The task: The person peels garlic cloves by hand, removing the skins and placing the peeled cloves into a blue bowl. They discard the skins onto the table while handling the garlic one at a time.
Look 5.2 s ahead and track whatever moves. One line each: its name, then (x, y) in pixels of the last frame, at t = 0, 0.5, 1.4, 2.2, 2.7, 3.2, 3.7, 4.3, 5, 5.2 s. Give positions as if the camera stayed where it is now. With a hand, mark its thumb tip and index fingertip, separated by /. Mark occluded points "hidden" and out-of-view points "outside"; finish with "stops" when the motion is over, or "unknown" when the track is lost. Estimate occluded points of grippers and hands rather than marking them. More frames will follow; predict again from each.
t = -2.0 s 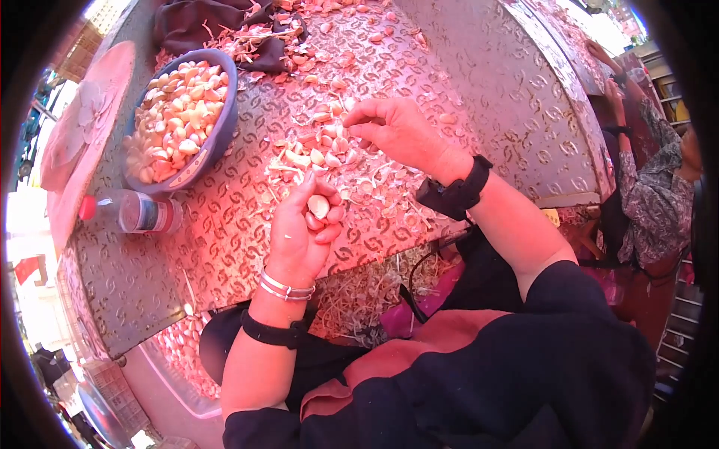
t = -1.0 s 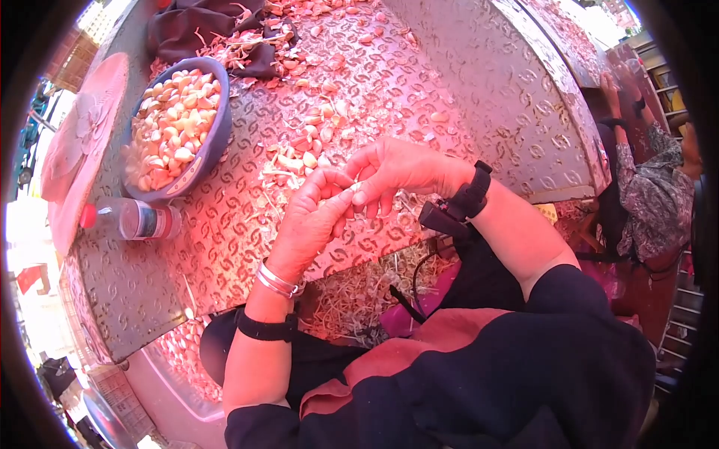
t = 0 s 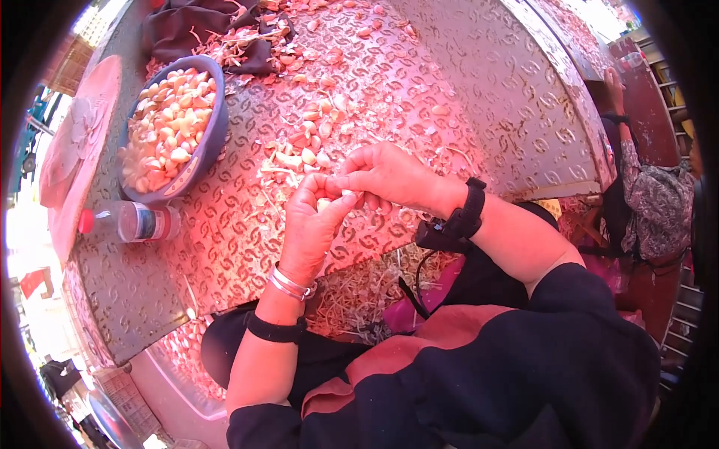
handful of garlic cloves: (324, 205) (332, 221) hidden hidden hidden hidden (311, 217) (308, 209) (314, 216) (315, 221)
garlic clove: (346, 192) (334, 187) (316, 168) (332, 174) (360, 183) (303, 177) (310, 180) (312, 185) (319, 194) (322, 200)
left hand: (350, 192)/(338, 189) (341, 188)/(343, 185) (323, 188)/(311, 166) unknown
right hand: (338, 179)/(344, 190) (339, 181)/(330, 183) (332, 160)/(317, 157) unknown

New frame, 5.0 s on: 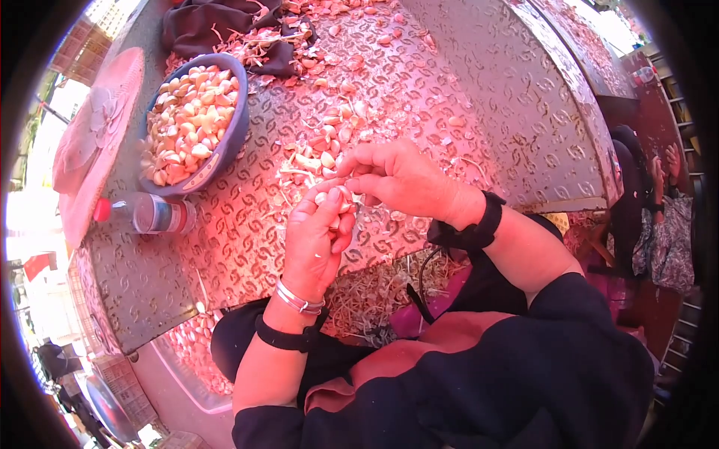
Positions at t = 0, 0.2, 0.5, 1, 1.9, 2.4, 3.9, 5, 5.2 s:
handful of garlic cloves: (334, 219) (334, 224) (334, 227) (330, 225) (322, 222) (230, 204) (287, 242) (330, 217) (332, 217)
garlic clove: hidden hidden hidden hidden hidden hidden (278, 217) (337, 198) (346, 192)
left hand: (330, 186)/(341, 187) (331, 189)/(343, 195) (330, 193)/(344, 205) (332, 193)/(341, 195) (316, 191)/(327, 189) (208, 183)/(223, 164) (266, 211)/(287, 214) (325, 190)/(333, 189) (334, 194)/(344, 182)
right hand: (352, 188)/(346, 181) (358, 208)/(344, 192) (356, 212)/(351, 200) (353, 191)/(357, 191) (336, 200)/(336, 198) (337, 204)/(330, 201) (285, 211)/(293, 212) (343, 203)/(335, 191) (362, 196)/(342, 178)

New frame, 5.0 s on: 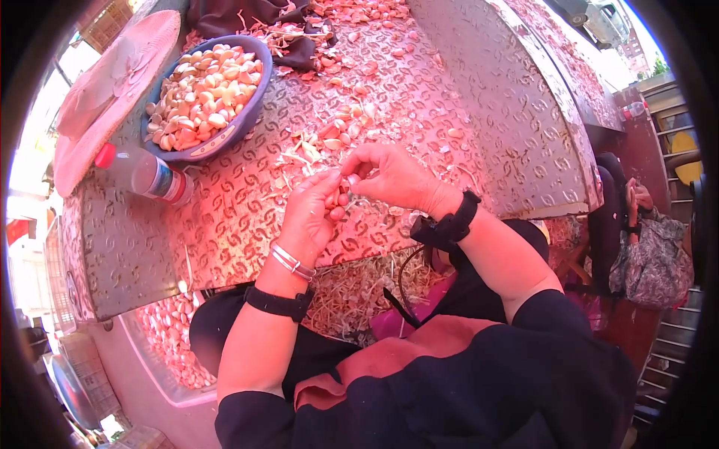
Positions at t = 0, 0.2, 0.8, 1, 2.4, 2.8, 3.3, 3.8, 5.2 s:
handful of garlic cloves: (337, 200) (340, 199) (346, 200) (344, 201) (353, 218) (327, 199) (357, 206) (359, 202) (409, 284)
garlic clove: (347, 182) (357, 176) (360, 178) (357, 180) (353, 194) (321, 176) (372, 181) hidden (458, 314)
left hand: (337, 173)/(344, 173) (345, 176)/(355, 169) (358, 175)/(363, 165) (352, 173)/(356, 165) (361, 185)/(359, 185) (330, 166)/(328, 162) (357, 175)/(369, 176) (360, 176)/(362, 172) (443, 313)/(454, 303)
right hand: (353, 187)/(346, 175) (373, 180)/(356, 162) (398, 173)/(383, 155) (391, 181)/(380, 163) (377, 197)/(377, 191) (382, 205)/(380, 196) (391, 181)/(385, 158) (373, 174)/(365, 160) (419, 132)/(412, 130)

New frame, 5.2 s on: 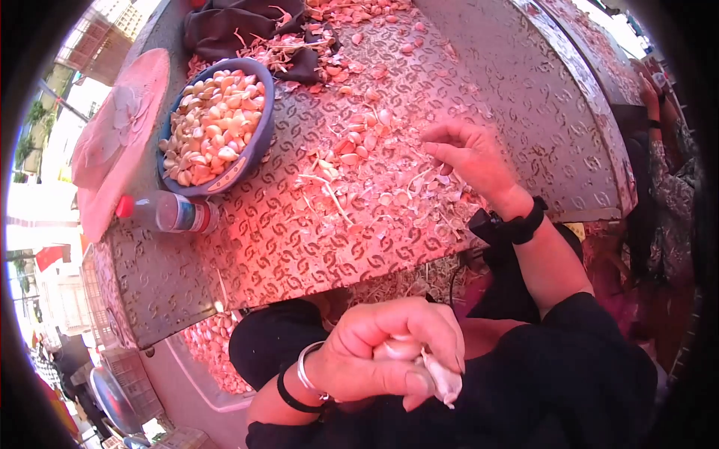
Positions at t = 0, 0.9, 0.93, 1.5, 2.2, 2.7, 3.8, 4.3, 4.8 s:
handful of garlic cloves: (398, 349) outside outside hidden hidden hidden hidden hidden hidden
garlic clove: (443, 379) hidden outside hidden hidden hidden hidden hidden hidden
right hand: (432, 144)/(425, 142) (411, 202)/(411, 196) (411, 202)/(409, 197) (419, 225)/(415, 221) (416, 239)/(411, 239) (411, 284)/(409, 275) (422, 272)/(417, 227) (397, 176)/(400, 167) (401, 176)/(403, 174)

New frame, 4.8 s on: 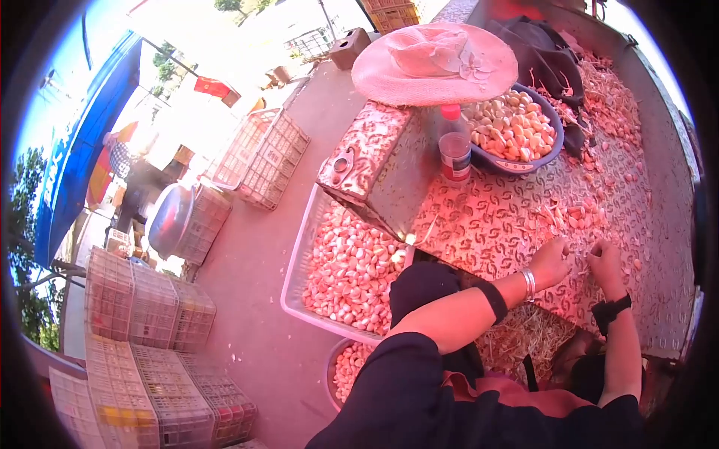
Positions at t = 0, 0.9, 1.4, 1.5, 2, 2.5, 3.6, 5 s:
garlic clove: hidden (577, 250) (579, 254) (576, 255) hidden hidden hidden (601, 326)
left hand: (566, 261)/(563, 252) (579, 253)/(573, 249) (579, 255)/(574, 250) (580, 256)/(577, 252) (592, 376)/(602, 376) (592, 379)/(601, 383) (576, 255)/(579, 263) (609, 344)/(614, 348)
right hand: (592, 257)/(594, 256) (587, 248)/(585, 249) (587, 250)/(582, 256) (586, 252)/(581, 257) (588, 226)/(589, 226) (585, 236)/(587, 230) (607, 233)/(605, 222) (596, 238)/(595, 232)

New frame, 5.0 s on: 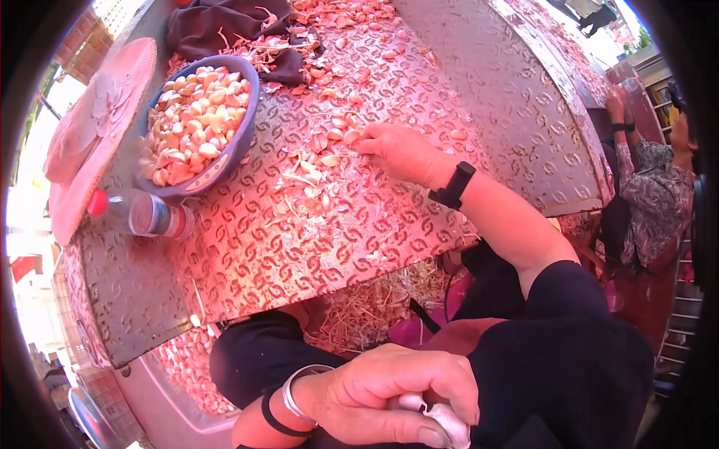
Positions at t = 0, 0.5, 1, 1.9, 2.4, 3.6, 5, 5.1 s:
garlic clove: (411, 401) hidden hidden hidden hidden (329, 238) (316, 243) (320, 242)
garlic clove: (449, 425) (409, 373) (369, 315) hidden hidden hidden hidden hidden
left hand: (438, 440)/(465, 412) outside (360, 312)/(380, 307) (335, 211)/(338, 203) (354, 211)/(361, 205) (324, 209)/(335, 204) (309, 206)/(319, 199) (313, 206)/(319, 197)
right hand: (376, 155)/(369, 150) (369, 134)/(363, 127) (361, 146)/(354, 140) (439, 365)/(396, 362) (566, 448)/outside (383, 171)/(375, 166) (330, 149)/(328, 145) (342, 153)/(342, 147)

